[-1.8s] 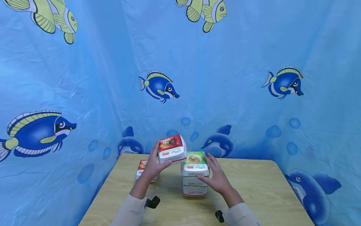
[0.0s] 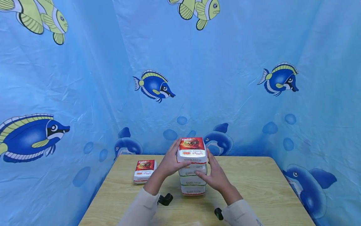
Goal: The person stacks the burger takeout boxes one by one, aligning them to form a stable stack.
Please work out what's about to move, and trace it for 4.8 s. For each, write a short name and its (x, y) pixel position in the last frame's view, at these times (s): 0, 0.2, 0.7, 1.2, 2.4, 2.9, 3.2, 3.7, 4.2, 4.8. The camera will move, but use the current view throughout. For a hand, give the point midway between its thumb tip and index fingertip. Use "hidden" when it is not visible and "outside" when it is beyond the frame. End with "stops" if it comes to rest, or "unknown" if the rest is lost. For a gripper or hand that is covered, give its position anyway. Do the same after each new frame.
left hand: (189, 149) (189, 150) (189, 151) (189, 150) (190, 151) (189, 154) (188, 156) (177, 161) (159, 164) (147, 172)

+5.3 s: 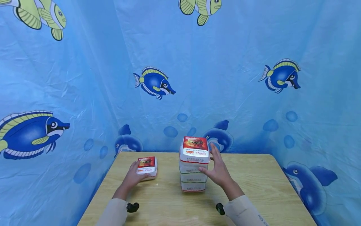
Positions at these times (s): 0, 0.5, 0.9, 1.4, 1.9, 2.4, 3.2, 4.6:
red and white burger box: (147, 168) (150, 170) (152, 175) (151, 176) (151, 177) (152, 177) (147, 165) (164, 138)
left hand: (147, 167) (150, 174) (151, 180) (147, 174) (151, 177) (151, 180) (145, 168) (160, 140)

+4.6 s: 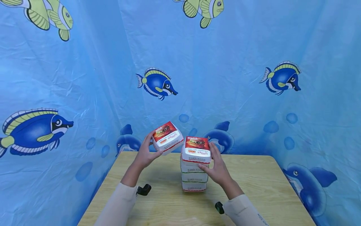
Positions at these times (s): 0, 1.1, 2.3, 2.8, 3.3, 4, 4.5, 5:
red and white burger box: (167, 137) (172, 128) (188, 131) (193, 132) (196, 133) stops
left hand: (162, 140) (165, 131) (180, 130) (186, 131) (189, 133) stops

